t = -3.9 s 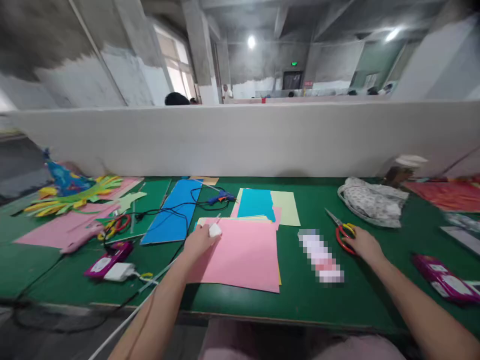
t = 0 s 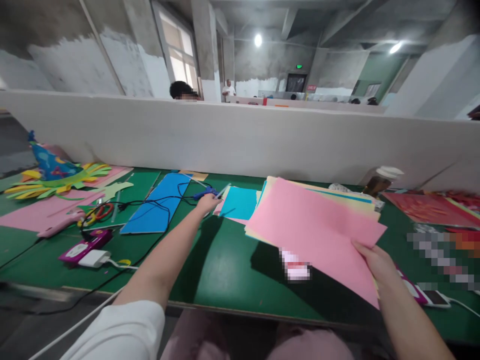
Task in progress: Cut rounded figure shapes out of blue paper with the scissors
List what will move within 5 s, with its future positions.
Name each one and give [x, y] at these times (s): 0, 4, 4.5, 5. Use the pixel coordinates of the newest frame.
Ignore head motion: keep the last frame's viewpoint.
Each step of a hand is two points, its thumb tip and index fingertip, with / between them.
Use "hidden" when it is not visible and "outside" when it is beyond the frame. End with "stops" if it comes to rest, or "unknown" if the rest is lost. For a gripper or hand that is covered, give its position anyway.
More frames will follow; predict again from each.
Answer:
blue hot glue gun: [208, 192] hidden [195, 188] [220, 176]
translucent hot glue stick: [223, 193] [237, 212] stops

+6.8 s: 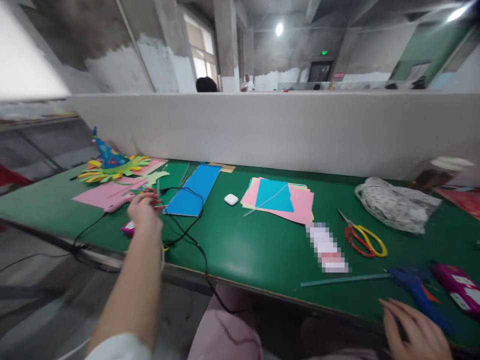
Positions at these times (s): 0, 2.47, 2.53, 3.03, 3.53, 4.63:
smartphone: [326, 247] [314, 239] [306, 235] [217, 219] stops
translucent hot glue stick: [266, 201] [266, 201] [266, 201] [266, 201] [268, 201] [324, 200]
left hand: [163, 191]/[162, 190] [293, 223]/[293, 224] [291, 218]/[291, 223] [213, 207]/[220, 209] [214, 202]/[214, 206] [282, 213]/[273, 197]
right hand: [372, 311]/[367, 301] [311, 247]/[327, 228] [302, 244]/[317, 225] [264, 202]/[266, 195] [259, 201]/[262, 199] [319, 215]/[314, 212]

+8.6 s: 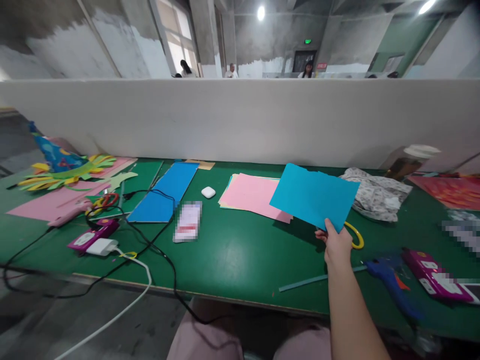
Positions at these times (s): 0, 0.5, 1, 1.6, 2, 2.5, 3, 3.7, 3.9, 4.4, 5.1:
turquoise blue paper sheet: [313, 198] [287, 200] [262, 225] [262, 231] [263, 240] [265, 247] [264, 256] [266, 250] [265, 251] [265, 251] [264, 257]
left hand: outside/[305, 358] [246, 201]/[250, 197] [253, 211]/[259, 210] [261, 217]/[267, 217] [260, 218]/[268, 217] [264, 219]/[270, 217] [269, 225]/[275, 226] [264, 221]/[264, 223] [264, 219]/[263, 222] [270, 224]/[270, 225] [269, 226]/[269, 230]

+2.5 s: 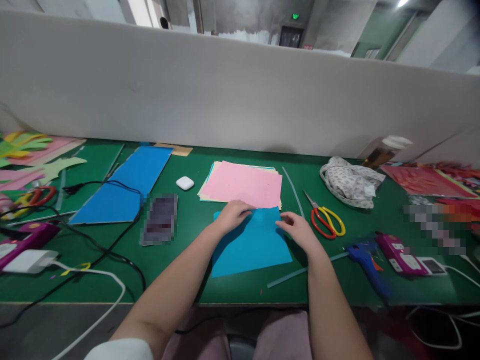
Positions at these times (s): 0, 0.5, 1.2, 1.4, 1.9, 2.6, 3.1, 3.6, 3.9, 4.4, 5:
turquoise blue paper sheet: [251, 241] [250, 251] [252, 244] [252, 245] [251, 246] [250, 252] stops
left hand: [250, 212]/[257, 210] [256, 218]/[261, 218] [251, 213]/[250, 216] [250, 212]/[249, 214] [256, 217]/[256, 218] [256, 219]/[255, 222] [256, 220]/[256, 221] [203, 195]/[198, 206] [200, 197]/[195, 206] [177, 209]/[157, 195] [225, 201]/[219, 183]
right hand: [277, 222]/[277, 219] [262, 217]/[260, 218] [266, 215]/[265, 217] [263, 217]/[259, 215] [263, 215]/[258, 214] [260, 218]/[259, 221] stops

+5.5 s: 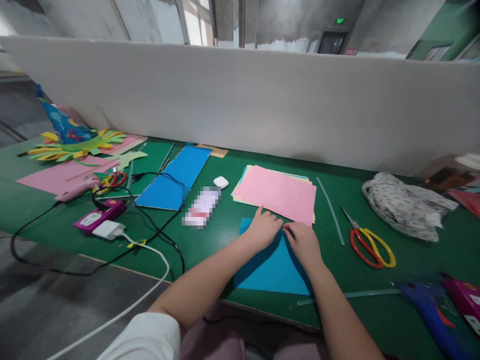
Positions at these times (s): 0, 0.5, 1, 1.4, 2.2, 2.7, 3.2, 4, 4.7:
left hand: [277, 227]/[277, 229] [279, 230]/[277, 232] [279, 231]/[277, 232] [279, 232]/[276, 234] [278, 232]/[277, 236] [277, 233]/[277, 232] [277, 233]/[276, 235] [274, 228]/[279, 229] [277, 230]/[285, 220]

